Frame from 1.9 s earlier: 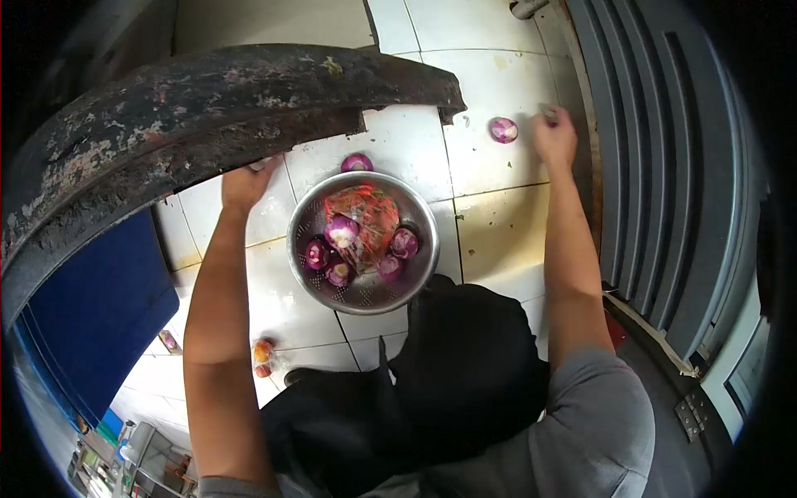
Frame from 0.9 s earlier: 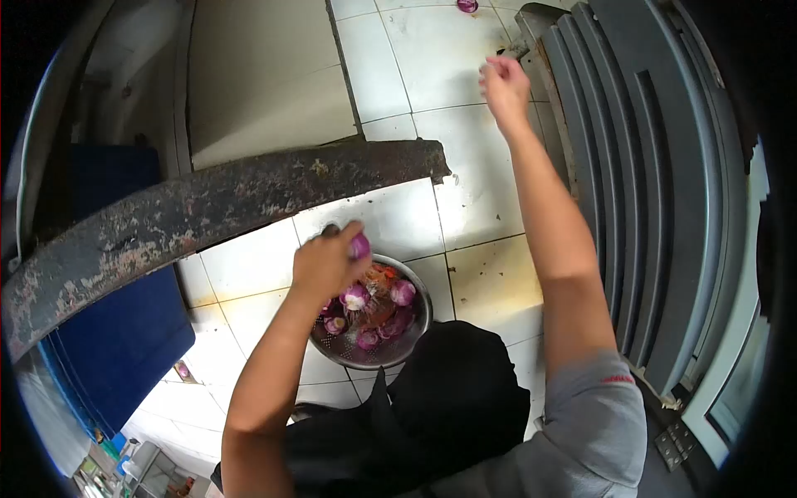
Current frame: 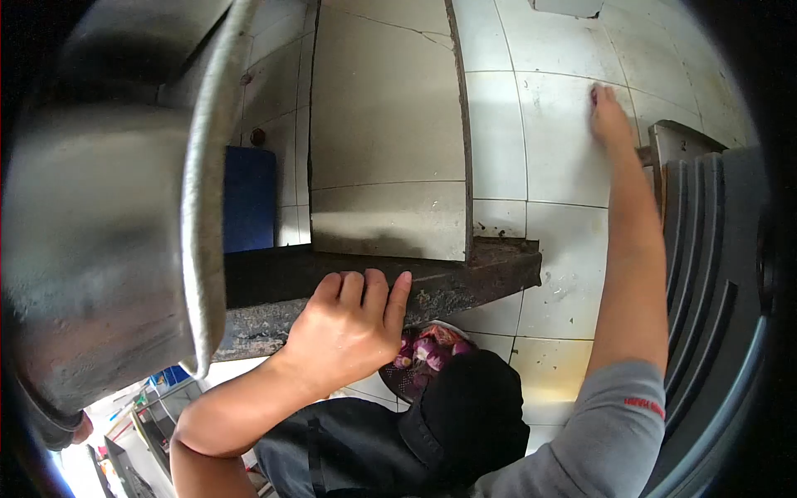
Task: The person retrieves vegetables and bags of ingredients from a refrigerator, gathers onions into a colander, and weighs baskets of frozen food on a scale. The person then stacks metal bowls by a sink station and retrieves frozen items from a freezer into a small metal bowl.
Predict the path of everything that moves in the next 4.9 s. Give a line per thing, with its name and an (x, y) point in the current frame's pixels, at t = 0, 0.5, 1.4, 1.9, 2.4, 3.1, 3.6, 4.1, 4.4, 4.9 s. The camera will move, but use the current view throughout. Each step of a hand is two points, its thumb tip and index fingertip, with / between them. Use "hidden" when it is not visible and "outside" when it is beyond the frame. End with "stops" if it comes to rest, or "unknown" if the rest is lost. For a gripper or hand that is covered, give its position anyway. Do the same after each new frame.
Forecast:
metal colander: (421, 357) (416, 378) (486, 386) (521, 170) (403, 183) stops
peeled red onion: (596, 93) (448, 351) hidden hidden hidden hidden hidden hidden hidden hidden
peeled red onion: hidden hidden hidden hidden (378, 469) (378, 469) (378, 469) (315, 449) (270, 464) outside
small plastic bag of tomatoes: hidden hidden (328, 383) (334, 377) (308, 485) (383, 486) outside outside outside outside
left hand: (374, 316)/(401, 272) (376, 362)/(375, 352) (326, 401)/(315, 371) (336, 394)/(337, 385) (283, 483)/(287, 479) (383, 486)/(388, 485) outside outside outside outside
right hand: (595, 107)/(596, 83) (456, 360)/(461, 331) (546, 408)/(547, 396) (596, 208)/(593, 176) (523, 293)/(535, 287) (291, 469)/(292, 463) (367, 473)/(367, 479) (313, 462)/(314, 453) (273, 470)/(281, 467) outside

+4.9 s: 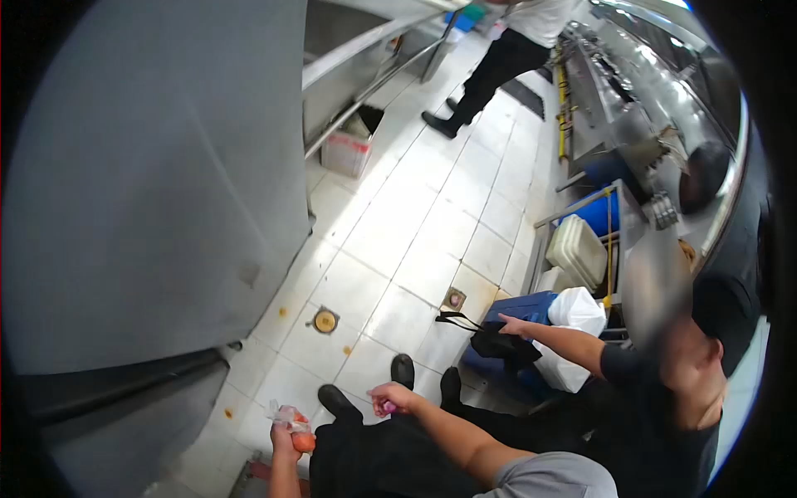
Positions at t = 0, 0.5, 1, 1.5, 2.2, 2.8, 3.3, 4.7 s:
peeled red onion: (387, 406) (394, 369) (481, 175) (535, 113) (497, 57) (529, 105) (362, 213) (444, 491)
small plastic bag of tomatoes: (295, 430) (368, 331) (418, 135) (500, 89) (486, 45) (532, 70) (531, 154) (507, 447)
left hand: (286, 406)/(297, 409) (353, 288)/(358, 287) (368, 119)/(373, 120) (473, 71)/(478, 83) (481, 37)/(489, 48) (538, 68)/(544, 76) (541, 160)/(543, 174) (508, 455)/(505, 454)
right hand: (371, 390)/(375, 400) (385, 330)/(365, 340) (485, 128)/(457, 130) (544, 86)/(521, 83) (487, 36)/(481, 41) (557, 102)/(547, 99) (382, 222)/(380, 217) outside/(450, 497)

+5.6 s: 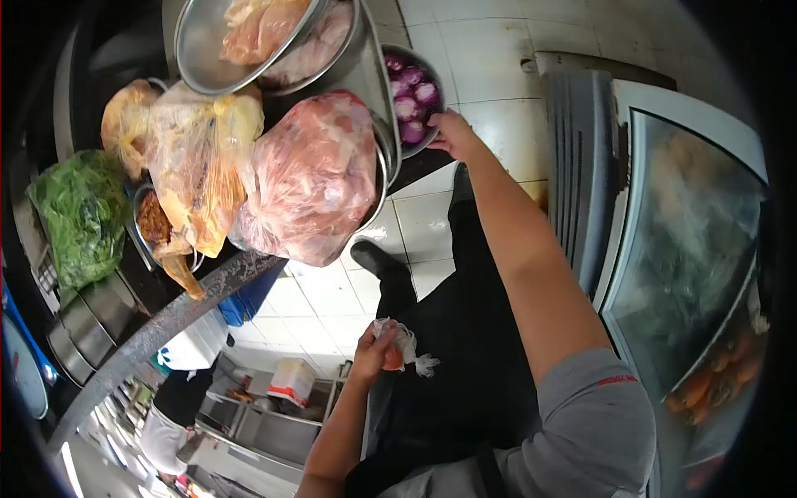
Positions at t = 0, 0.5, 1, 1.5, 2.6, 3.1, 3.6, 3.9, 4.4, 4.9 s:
metal colander: (406, 100) (432, 90) hidden hidden (400, 124) (400, 124) (400, 124) (400, 124) (387, 125) (466, 150)
small plastic bag of tomatoes: (397, 347) (394, 341) (285, 346) (228, 323) (218, 320) (217, 307) stops
left hand: (392, 326)/(394, 321) (393, 321)/(395, 314) (295, 337)/(286, 329) (227, 319)/(216, 323) (225, 311)/(212, 316) (225, 299)/(211, 300) (228, 300)/(211, 299) (223, 304)/(210, 301) stops
right hand: (429, 115)/(434, 107) (446, 111)/(450, 110) (449, 206)/(446, 200) (357, 211)/(358, 203) (330, 276)/(323, 265) (397, 191)/(411, 171) (405, 180)/(409, 165) (405, 179)/(410, 165) (424, 140)/(431, 134) (484, 180)/(488, 171)

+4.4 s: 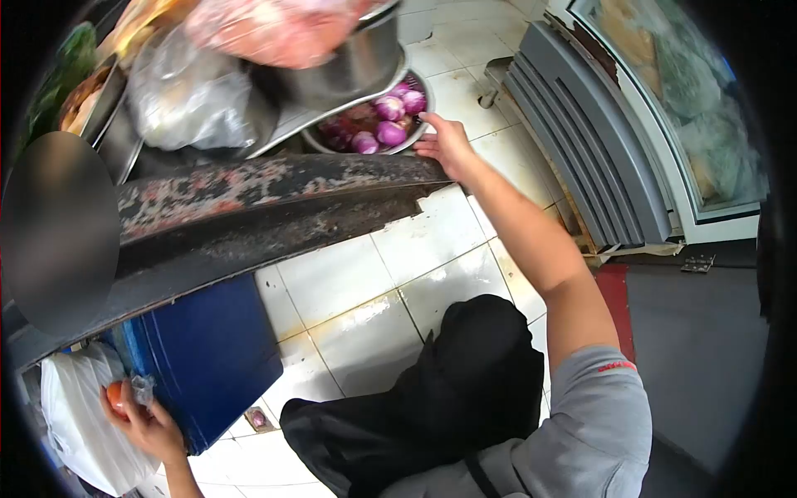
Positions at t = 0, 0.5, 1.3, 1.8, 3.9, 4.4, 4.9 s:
metal colander: (374, 115) (469, 99) hidden hidden hidden hidden hidden
right hand: (421, 114)/(425, 121) (504, 128)/(502, 128) unknown

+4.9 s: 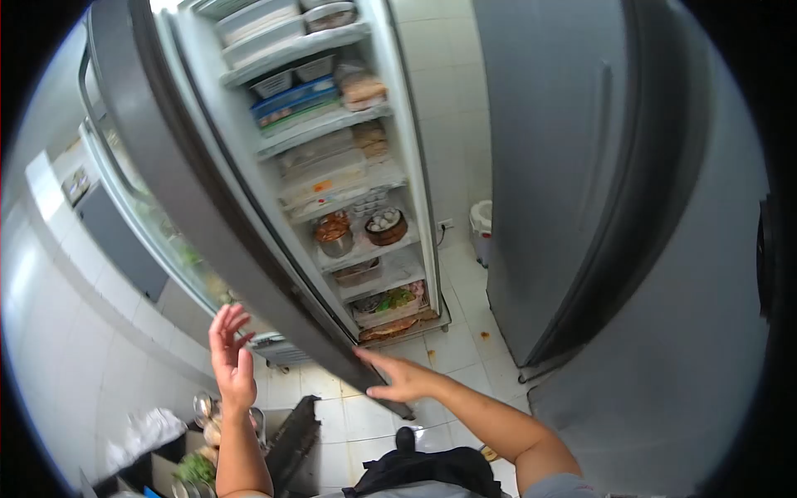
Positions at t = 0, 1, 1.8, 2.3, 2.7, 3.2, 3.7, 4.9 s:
gray freezer door: (218, 212) (166, 261) (194, 297) (195, 287) (152, 277) (152, 277) (152, 277) (157, 349)
white basket of yellow rolls: (315, 68) (315, 68) (307, 69) (321, 74) (311, 73) (322, 263) (323, 271) (428, 252)
white basket of frozen shrimp: (273, 85) (273, 85) (273, 85) (273, 85) (273, 85) (273, 85) (248, 79) (482, 117)
left hand: (248, 341)/(226, 304) (198, 389)/(166, 400) (196, 419)/(184, 433) (194, 377)/(180, 386) (274, 244)/(264, 235) (304, 273)/(309, 261) (303, 282)/(311, 272) (430, 229)/(358, 210)
right hand: (370, 390)/(358, 347) (331, 151)/(324, 144) (305, 59)/(313, 49) (301, 59)/(315, 55) (327, 61)/(333, 58) (336, 189)/(325, 181) (249, 71)/(257, 65) (530, 171)/(525, 164)

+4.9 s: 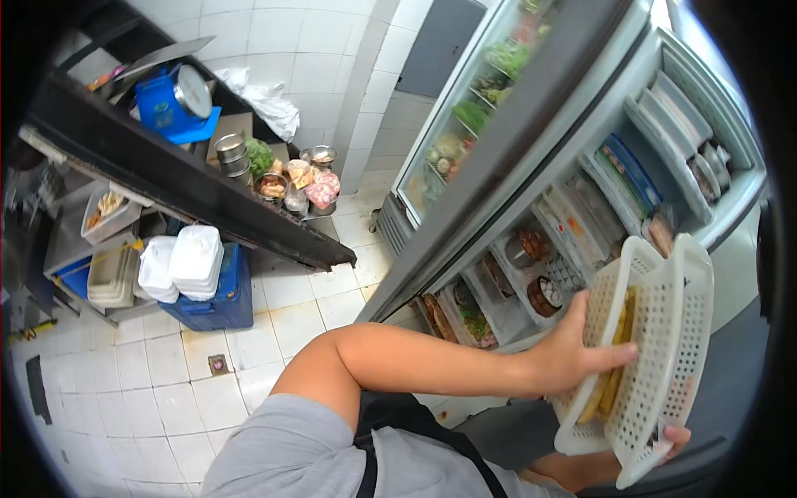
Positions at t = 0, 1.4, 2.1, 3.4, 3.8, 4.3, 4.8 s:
gray freezer door: (511, 156) (590, 192) (487, 139) stops
white basket of yellow rolls: (604, 349) (351, 248) hidden (208, 55) (213, 40) stops
white basket of frozen shrimp: (666, 359) (300, 218) (302, 133) (239, 10) (223, 1) (230, 11) (221, 16)
left hand: (630, 345)/(611, 292) (279, 213)/(295, 205) (276, 154)/(286, 145) (234, 28)/(230, 6) (225, 3)/(220, 2) (228, 24)/(227, 16) (215, 28)/(210, 26)
right hand: (642, 403)/(643, 399) (533, 246)/(542, 238) (352, 155)/(333, 152) (239, 25)/(223, 37) (243, 26)/(239, 8) (247, 36)/(248, 23) (288, 87)/(284, 86)

